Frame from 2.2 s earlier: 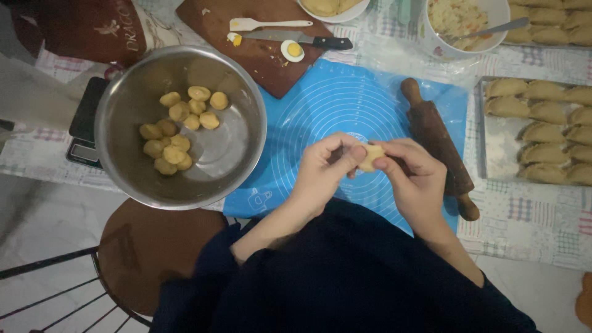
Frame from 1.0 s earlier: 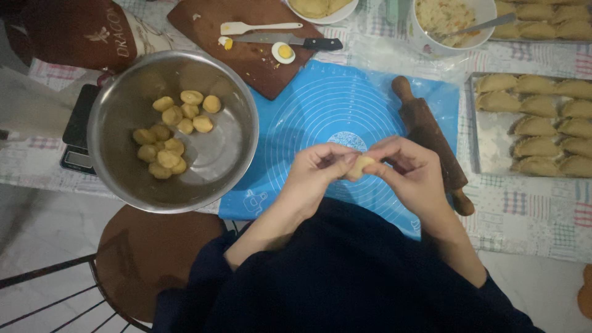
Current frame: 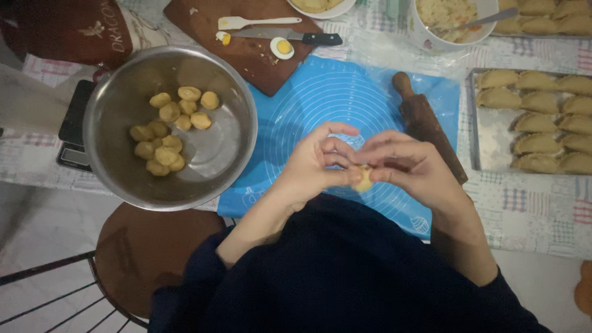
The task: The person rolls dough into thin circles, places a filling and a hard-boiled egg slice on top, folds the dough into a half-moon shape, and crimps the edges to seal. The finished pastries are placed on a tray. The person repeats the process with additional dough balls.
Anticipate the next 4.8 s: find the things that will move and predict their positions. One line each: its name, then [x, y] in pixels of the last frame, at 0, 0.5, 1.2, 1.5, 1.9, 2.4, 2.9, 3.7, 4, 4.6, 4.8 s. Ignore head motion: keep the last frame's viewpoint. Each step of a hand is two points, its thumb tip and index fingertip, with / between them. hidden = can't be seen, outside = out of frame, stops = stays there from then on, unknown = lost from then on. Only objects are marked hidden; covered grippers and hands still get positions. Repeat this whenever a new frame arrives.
small yellow dough piece: [363, 179] [364, 146] [368, 150] [351, 151] [348, 150] hidden hidden [347, 148] stops
clear plastic sheet: [413, 76] [413, 76] [413, 76] [413, 76] [413, 76] [413, 76] [413, 76] [413, 76] [413, 76] [437, 61] [408, 80]
left hand: [358, 176]/[358, 139] [347, 142]/[355, 129] [347, 144]/[357, 145] [308, 140]/[312, 137] [332, 154]/[333, 145] [301, 128]/[299, 115] [302, 129]/[300, 116] [332, 135]/[327, 111] [368, 145]/[372, 113] [373, 137]/[370, 102] [331, 112]/[320, 76]
right hand: [374, 179]/[364, 160] [360, 158]/[366, 133] [356, 157]/[363, 142] [336, 151]/[349, 142] [345, 156]/[341, 142] [326, 136]/[335, 106] [315, 134]/[312, 108] [374, 106]/[380, 89] [456, 96]/[483, 93] [453, 74]/[450, 77] [388, 136]/[375, 126]

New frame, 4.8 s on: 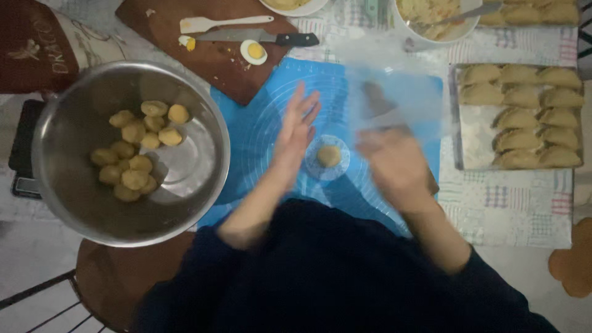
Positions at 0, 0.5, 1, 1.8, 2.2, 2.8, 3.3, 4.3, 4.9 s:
clear plastic sheet: [396, 97] [342, 124] [343, 130] [329, 134] [332, 140] [327, 119] stops
black-handled knife: [262, 37] [262, 37] [262, 37] [262, 37] [262, 37] [258, 23] [286, 15] [265, 61] [265, 58]
hard-boiled egg half: [253, 52] [253, 52] [253, 52] [253, 52] [253, 52] [253, 52] [253, 45] [242, 46] [243, 46]
left hand: [313, 136]/[300, 88] [337, 207]/[316, 151] [331, 195]/[332, 170] [291, 163]/[287, 162] [274, 118]/[259, 98] [263, 49]/[262, 32] [257, 52]/[242, 36] [238, 45]/[233, 45] [239, 46]/[230, 44]
right hand: [374, 159]/[360, 150] [332, 209]/[318, 200] [360, 171]/[355, 154] [379, 175]/[363, 150] [379, 140]/[379, 124] [301, 44]/[282, 20] [313, 45]/[299, 17] [287, 91]/[282, 71] [283, 84]/[278, 62]

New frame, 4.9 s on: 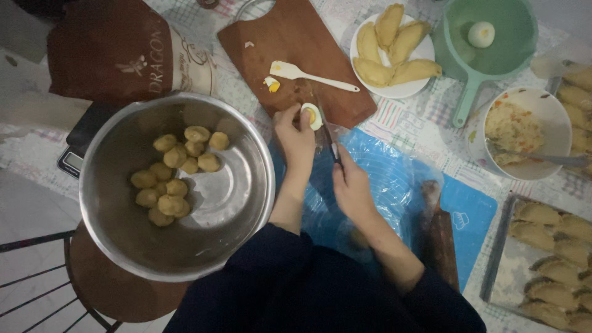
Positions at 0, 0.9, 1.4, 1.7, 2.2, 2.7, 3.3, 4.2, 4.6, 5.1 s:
black-handled knife: [328, 135] [334, 134] [334, 133] [333, 130] [336, 131] [336, 127] [334, 127] [333, 128] [334, 123] [330, 126]
hard-boiled egg half: [312, 117] [317, 111] [318, 111] [318, 109] [319, 108] [320, 108] [322, 107] stops
left hand: [307, 113]/[299, 107] [314, 111]/[308, 104] stops
right hand: [336, 165]/[338, 141] [345, 165]/[342, 136] [345, 161]/[342, 134] [347, 159]/[345, 132] [348, 158]/[344, 132] [345, 150]/[341, 126] [346, 155]/[342, 126] [344, 156]/[341, 129] [346, 148]/[345, 126] [342, 156]/[340, 128]

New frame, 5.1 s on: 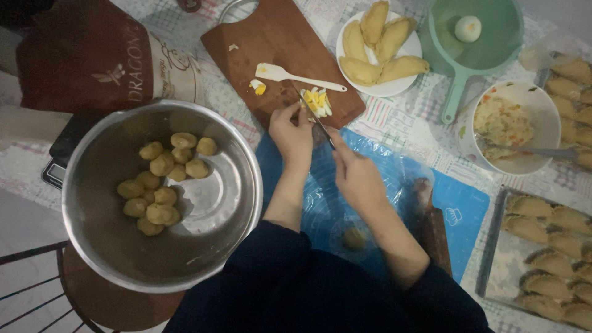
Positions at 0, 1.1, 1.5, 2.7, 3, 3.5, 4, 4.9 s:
black-handled knife: [322, 129] [333, 123] [346, 106] [365, 158] stops
wooden rolling pin: [434, 247] [434, 247] [434, 247] [484, 308] [390, 273] [368, 262] [363, 257] [373, 270]
left hand: [303, 110]/[299, 104] [298, 111]/[294, 101] [297, 126]/[293, 113] [353, 279]/[350, 236] [344, 288]/[337, 242] [368, 239]/[369, 213] [364, 243]/[361, 220] [335, 275]/[328, 243]
right hand: [335, 157]/[332, 129] [342, 146]/[341, 122] [353, 138]/[359, 109] [447, 316]/[493, 302] [382, 290]/[409, 263] [367, 275]/[378, 244] [361, 269]/[380, 243] [370, 285]/[396, 265]

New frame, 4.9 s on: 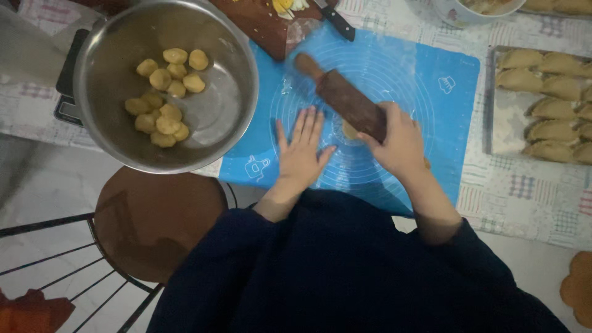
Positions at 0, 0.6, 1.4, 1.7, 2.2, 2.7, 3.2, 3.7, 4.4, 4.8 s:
wooden rolling pin: [359, 110] [352, 123] [353, 133] [373, 111] [375, 113] [353, 115] [377, 100] [358, 99] [380, 127] [384, 114]
left hand: [333, 148]/[318, 115] [333, 130]/[320, 99] [334, 148]/[322, 113] [333, 136]/[324, 105] [332, 137]/[320, 104] [333, 138]/[319, 104] [334, 139]/[321, 105] [334, 139]/[320, 107] [363, 174]/[356, 137] [380, 154]/[353, 139]
right hand: [363, 136]/[381, 106] [354, 118]/[361, 102] [354, 146]/[354, 108] [362, 132]/[388, 104] [361, 129]/[395, 99] [344, 131]/[374, 99] [370, 117]/[389, 76] [361, 120]/[366, 76] [395, 136]/[367, 125] [370, 115]/[365, 109]

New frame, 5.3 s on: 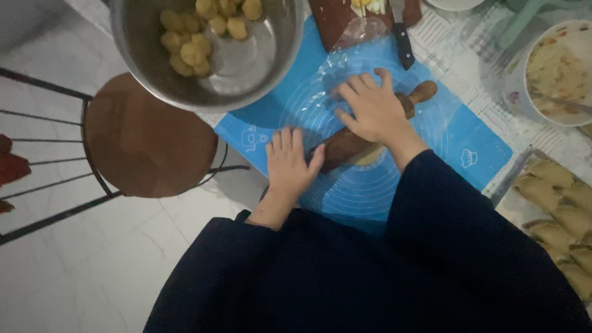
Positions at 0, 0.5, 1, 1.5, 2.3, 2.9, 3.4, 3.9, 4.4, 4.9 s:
wooden rolling pin: [357, 137] [329, 118] [340, 143] [335, 108] [347, 128] [372, 116] [355, 116] [333, 133] [344, 151] [362, 170]
left hand: [321, 147]/[300, 132] [304, 152]/[302, 112] [305, 166]/[313, 129] [311, 96]/[306, 67] [314, 145]/[301, 96] [314, 150]/[303, 97] [312, 147]/[300, 95] [307, 134]/[317, 93] [305, 135]/[313, 92] [303, 135]/[313, 91]
right hand: [338, 112]/[340, 96] [329, 140]/[319, 103] [328, 156]/[337, 126] [344, 69]/[351, 56] [325, 136]/[353, 105] [354, 124]/[386, 94] [341, 124]/[368, 96] [324, 122]/[360, 129] [341, 141]/[372, 156] [371, 169]/[387, 177]

